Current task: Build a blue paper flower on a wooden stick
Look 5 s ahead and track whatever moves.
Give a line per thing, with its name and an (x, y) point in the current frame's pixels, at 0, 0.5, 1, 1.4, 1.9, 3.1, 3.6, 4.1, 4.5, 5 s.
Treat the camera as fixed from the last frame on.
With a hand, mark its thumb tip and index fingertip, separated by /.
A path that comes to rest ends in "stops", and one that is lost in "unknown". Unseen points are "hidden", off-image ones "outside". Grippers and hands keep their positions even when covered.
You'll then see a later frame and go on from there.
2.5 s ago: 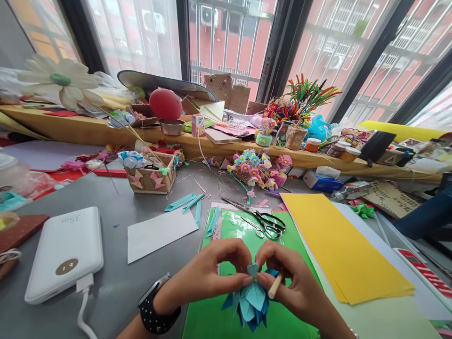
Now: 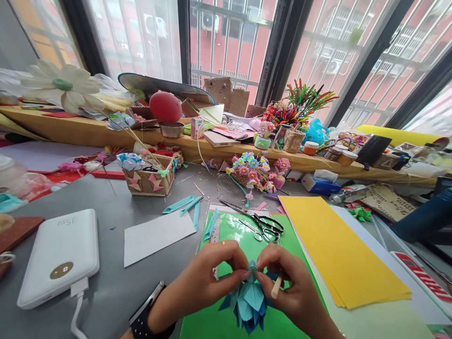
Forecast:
blue paper flower: (249, 300) (248, 287) (247, 285) (247, 280) (248, 281) (249, 286) (247, 282) (248, 282) (247, 279) (247, 277)
wooden stick: (278, 283) (283, 277) (281, 280) (283, 277) (288, 275) (284, 280) (284, 276) (284, 279) (281, 273) (279, 274)
left hand: (249, 273)/(245, 280) (245, 269)/(245, 273) (242, 264)/(242, 270) (242, 262)/(248, 268) (248, 265)/(248, 265) (244, 268)/(246, 273) (244, 263)/(247, 270) (244, 264)/(248, 266) (243, 263)/(246, 267) (240, 263)/(245, 266)
right hand: (257, 277)/(259, 276) (261, 270)/(258, 270) (260, 267)/(255, 272) (260, 265)/(257, 265) (264, 269)/(263, 272) (263, 270)/(262, 275) (260, 267)/(256, 266) (262, 267)/(257, 270) (259, 264)/(255, 263) (259, 265)/(255, 265)

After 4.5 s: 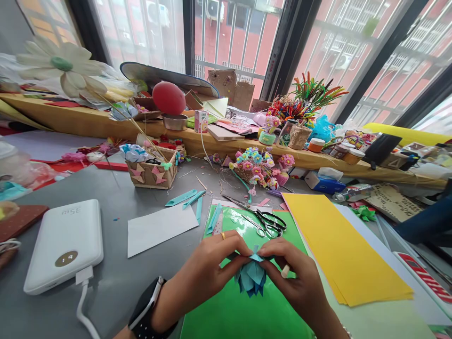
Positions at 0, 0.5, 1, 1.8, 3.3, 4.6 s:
blue paper flower: (251, 274) (251, 272) (250, 271) (249, 276) (245, 288) (240, 275)
wooden stick: (287, 269) (285, 270) (288, 274) (285, 269) (284, 279) (290, 284)
left hand: (247, 258)/(250, 262) (244, 258)/(249, 261) (243, 258)/(249, 258) (243, 258)/(248, 260) (250, 260)/(250, 260) (251, 244)/(244, 248)
right hand: (264, 260)/(260, 259) (264, 261)/(260, 261) (264, 259)/(258, 261) (263, 261)/(259, 260) (262, 268)/(258, 272) (262, 269)/(256, 270)

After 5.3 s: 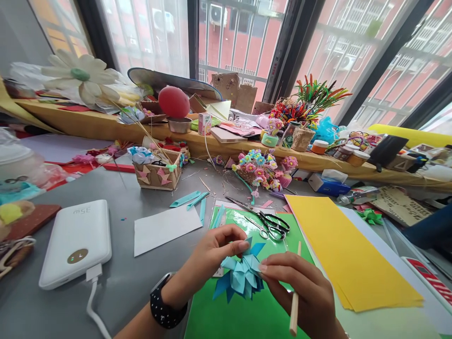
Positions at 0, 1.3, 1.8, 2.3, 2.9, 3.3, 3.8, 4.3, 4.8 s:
blue paper flower: (242, 273) (239, 271) (240, 270) (238, 269) (242, 250) (258, 242) (264, 238) (269, 236) (268, 236)
wooden stick: (297, 286) (294, 288) (287, 283) (287, 291) (294, 274) (298, 270) (300, 272) (309, 281) (309, 277)
left hand: (251, 244)/(245, 247) (250, 241)/(245, 247) (252, 240)/(245, 245) (249, 241)/(243, 246) (244, 234)/(243, 240) (245, 252)/(257, 253) (252, 270)/(260, 269) (265, 256)/(259, 263) (267, 256)/(258, 266)
right hand: (266, 273)/(261, 277) (265, 274)/(259, 277) (262, 266)/(253, 257) (261, 269)/(245, 261) (269, 253)/(262, 249) (271, 250)/(272, 249) (271, 253)/(277, 255) (278, 255)/(277, 259) (280, 252)/(279, 258)

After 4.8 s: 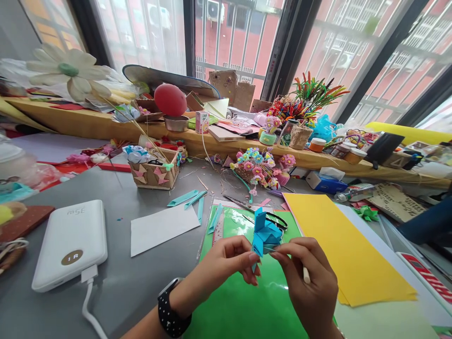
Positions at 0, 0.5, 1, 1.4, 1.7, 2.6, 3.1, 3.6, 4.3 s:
blue paper flower: (266, 234) (253, 242) (253, 249) (251, 248) (252, 244) (245, 230) (246, 228) (251, 236) (252, 238)
wooden stick: (306, 274) (292, 276) (291, 282) (291, 279) (291, 280) (290, 267) (289, 260) (286, 258) (285, 262)
left hand: (265, 255)/(256, 264) (256, 269)/(253, 222) (256, 273)/(258, 228) (254, 268)/(259, 237) (251, 266)/(257, 233) (247, 251)/(245, 219) (247, 245)/(245, 217) (252, 247)/(251, 224) (251, 248)/(250, 226)
right hand: (278, 250)/(276, 256) (266, 259)/(261, 265) (263, 267)/(257, 271) (265, 262)/(258, 265) (263, 265)/(255, 264) (294, 257)/(281, 238) (272, 259)/(262, 249) (263, 255)/(263, 254) (260, 258)/(259, 261)

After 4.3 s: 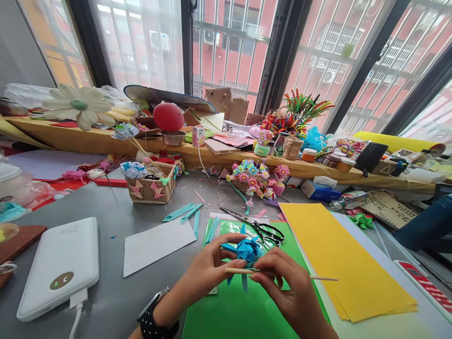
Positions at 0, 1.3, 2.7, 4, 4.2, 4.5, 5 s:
blue paper flower: (248, 251) (248, 246) (244, 243) (242, 248) (242, 246) (243, 250) (250, 243)
wooden stick: (280, 275) (289, 275) (278, 272) (284, 276) (284, 275) (285, 275) (283, 265)
left hand: (246, 262)/(246, 239) (240, 259)/(246, 268) (237, 258)/(245, 264) (241, 260)/(237, 268) (241, 260)/(238, 268) (242, 262)/(244, 269) (246, 266)/(232, 220)
right hand: (255, 272)/(255, 275) (254, 267)/(250, 270) (246, 264)/(245, 266) (247, 260)/(243, 268) (245, 260)/(244, 269) (246, 260)/(246, 272) (258, 258)/(255, 264)

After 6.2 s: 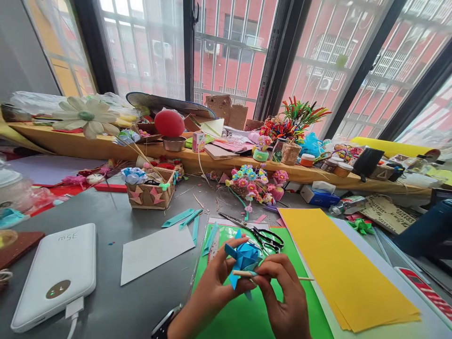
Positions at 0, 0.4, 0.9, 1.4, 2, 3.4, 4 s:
blue paper flower: (246, 258) (245, 258) (243, 258) (245, 262) (245, 265) (242, 267) (242, 272)
wooden stick: (273, 276) (273, 276) (273, 278) (277, 279) (279, 285) (287, 281) (281, 287)
left hand: (253, 282)/(248, 243) (255, 281)/(250, 246) (253, 278)/(248, 245) (256, 283)/(250, 253) (256, 287)/(251, 254) (235, 293)/(244, 249) (227, 292)/(242, 253)
right hand: (258, 274)/(255, 279) (258, 276)/(255, 278) (256, 275)/(252, 278) (259, 281)/(254, 281) (260, 286)/(254, 283) (274, 283)/(270, 270) (268, 278)/(262, 276)

